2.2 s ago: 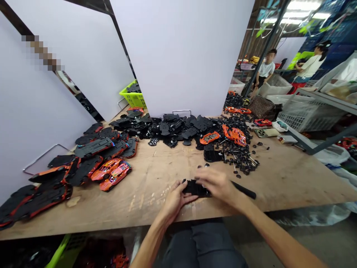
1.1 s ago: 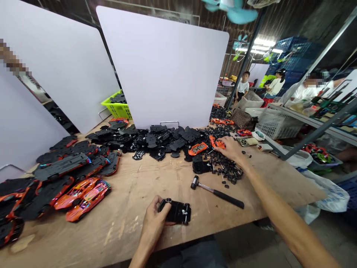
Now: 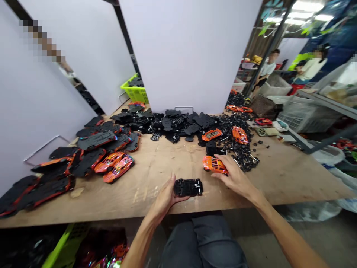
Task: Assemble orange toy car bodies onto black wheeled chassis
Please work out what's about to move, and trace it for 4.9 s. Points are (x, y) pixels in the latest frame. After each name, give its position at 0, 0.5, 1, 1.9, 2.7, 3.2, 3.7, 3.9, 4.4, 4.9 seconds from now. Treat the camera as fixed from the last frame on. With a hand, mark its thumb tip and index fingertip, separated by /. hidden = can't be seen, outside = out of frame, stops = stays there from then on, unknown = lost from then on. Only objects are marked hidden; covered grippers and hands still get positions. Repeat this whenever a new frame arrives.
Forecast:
black wheeled chassis: (188, 188) hidden hidden hidden hidden hidden hidden (196, 193) (193, 217) (192, 218)
orange toy car body: (215, 165) (182, 184) (181, 185) (200, 186) (194, 181) (194, 183) (203, 184) (192, 193) (185, 225) (183, 226)
small black-handled hammer: (226, 173) (226, 173) (226, 173) (226, 173) (226, 173) (226, 173) (226, 173) (226, 173) (224, 190) (228, 193)
left hand: (176, 173)/(183, 182) (182, 180)/(178, 185) (182, 181)/(177, 186) (201, 197)/(199, 190) (194, 183)/(193, 177) (191, 184)/(193, 187) (203, 203)/(200, 186) (202, 211)/(200, 204) (194, 215)/(202, 211) (192, 216)/(200, 212)
right hand: (210, 174)/(210, 158) (185, 197)/(184, 180) (185, 202)/(183, 181) (201, 187)/(200, 184) (202, 186)/(200, 179) (198, 187)/(198, 182) (199, 185)/(199, 183) (212, 176)/(209, 173) (220, 192)/(204, 185) (222, 194)/(207, 188)

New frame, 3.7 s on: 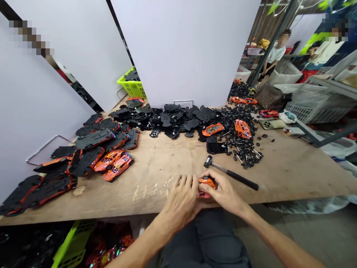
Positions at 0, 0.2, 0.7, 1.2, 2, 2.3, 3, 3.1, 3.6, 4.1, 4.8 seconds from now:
black wheeled chassis: hidden (197, 193) (194, 217) (193, 218) (195, 223) hidden hidden hidden (191, 202) (106, 136) hidden
orange toy car body: (203, 186) (191, 195) (186, 226) (184, 227) (209, 229) (193, 191) (193, 187) (195, 187) (192, 194) (117, 139) hidden
small black-handled hammer: (231, 173) (231, 173) (225, 191) (230, 194) (235, 177) stops
left hand: (204, 204)/(201, 187) (202, 213)/(201, 205) (195, 216)/(203, 211) (193, 217)/(201, 212) (205, 222)/(206, 213) (198, 198)/(194, 182) (196, 192)/(195, 183) (196, 194)/(194, 183) (208, 209)/(199, 191) (113, 137)/(101, 131) (194, 134)/(194, 124)
right hand: (200, 186)/(200, 183) (213, 176)/(210, 173) (222, 193)/(206, 186) (225, 194)/(208, 189) (224, 187)/(221, 174) (202, 196)/(203, 189) (206, 189)/(203, 177) (209, 190)/(205, 175) (206, 208)/(212, 173) (229, 174)/(227, 165) (218, 133)/(215, 127)

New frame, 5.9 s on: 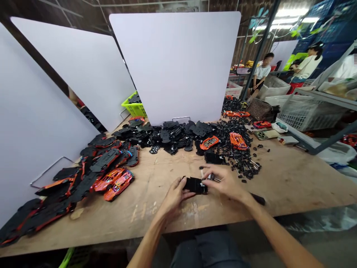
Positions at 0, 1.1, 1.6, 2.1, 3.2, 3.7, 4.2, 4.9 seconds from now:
black wheeled chassis: (195, 185) hidden (180, 199) hidden hidden hidden hidden hidden
orange toy car body: (210, 143) (191, 169) (187, 174) (183, 198) (194, 197) (197, 199) (197, 197) (200, 202)
right hand: (205, 179)/(206, 177) (193, 161)/(191, 161) (182, 186)/(180, 172) (181, 208)/(175, 191) (197, 199)/(196, 191) (197, 196)/(197, 193) (201, 199)/(202, 189) (202, 202)/(202, 196)

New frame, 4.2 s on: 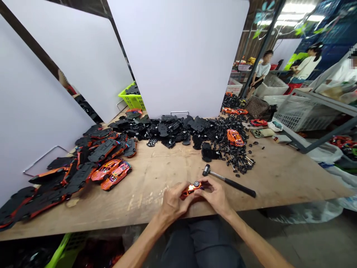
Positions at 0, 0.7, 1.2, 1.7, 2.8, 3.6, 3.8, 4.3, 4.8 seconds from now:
small black-handled hammer: (228, 182) (228, 182) (228, 182) (228, 185) (217, 193) (223, 178) stops
black wheeled chassis: hidden hidden hidden (192, 228) (189, 222) (188, 196) hidden hidden hidden
orange toy car body: (192, 189) (194, 193) (202, 193) (184, 230) (181, 235) (188, 190) (192, 193) (189, 191) (189, 190)
left hand: (196, 193)/(193, 189) (192, 189)/(191, 191) (199, 204)/(197, 193) (190, 228)/(201, 233) (186, 220)/(197, 219) (192, 197)/(190, 187) (193, 198)/(192, 188) (191, 195)/(190, 188) (188, 197)/(186, 189)
right hand: (197, 191)/(199, 182) (198, 194)/(198, 188) (200, 190)/(199, 186) (224, 180)/(225, 181) (212, 198)/(201, 192) (195, 201)/(199, 192) (200, 196)/(203, 189) (201, 192)/(201, 186) (198, 194)/(197, 184)

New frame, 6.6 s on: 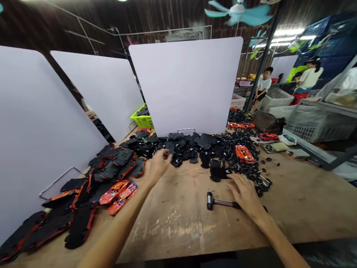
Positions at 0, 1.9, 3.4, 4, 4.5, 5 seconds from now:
black wheeled chassis: hidden (203, 180) (200, 187) (191, 211) (185, 225) hidden
orange toy car body: (245, 154) (245, 154) (245, 154) (239, 168) (188, 215) (182, 214)
left hand: (170, 156)/(168, 153) (200, 178)/(191, 174) (199, 180)/(196, 182) (189, 205)/(178, 206) (174, 197)/(186, 207) (184, 206)/(178, 210)
right hand: (230, 184)/(227, 178) (227, 159)/(227, 159) (209, 188)/(197, 186) (238, 169)/(238, 161) (191, 225)/(185, 202) (191, 224)/(183, 205)

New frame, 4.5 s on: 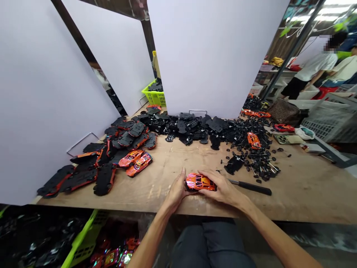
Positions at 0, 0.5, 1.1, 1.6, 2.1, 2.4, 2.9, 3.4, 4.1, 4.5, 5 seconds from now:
small black-handled hammer: (244, 185) (244, 185) (244, 185) (244, 185) (244, 185) (244, 185) (244, 185) (244, 185) (242, 183) (243, 200) (248, 208)
black wheeled chassis: (195, 191) hidden hidden hidden hidden hidden hidden hidden (211, 218) (208, 220) (208, 220)
orange toy car body: (201, 182) (196, 183) (201, 186) (208, 197) (214, 196) (214, 195) (210, 190) (209, 193) (204, 221) (200, 228) (199, 228)
left hand: (187, 167)/(196, 178) (196, 176)/(188, 179) (196, 185)/(189, 182) (208, 200)/(206, 198) (217, 202)/(210, 199) (217, 201)/(212, 194) (210, 193)/(205, 191) (205, 191)/(207, 191) (212, 232)/(218, 224) (207, 223)/(217, 218) (206, 222)/(217, 218)
right hand: (201, 192)/(197, 173) (200, 192)/(194, 176) (204, 191)/(203, 174) (214, 199)/(212, 192) (213, 199)/(216, 191) (217, 200)/(220, 186) (219, 195)/(211, 192) (213, 195)/(215, 190) (237, 184)/(238, 182) (241, 204)/(227, 193) (242, 209)/(227, 199)

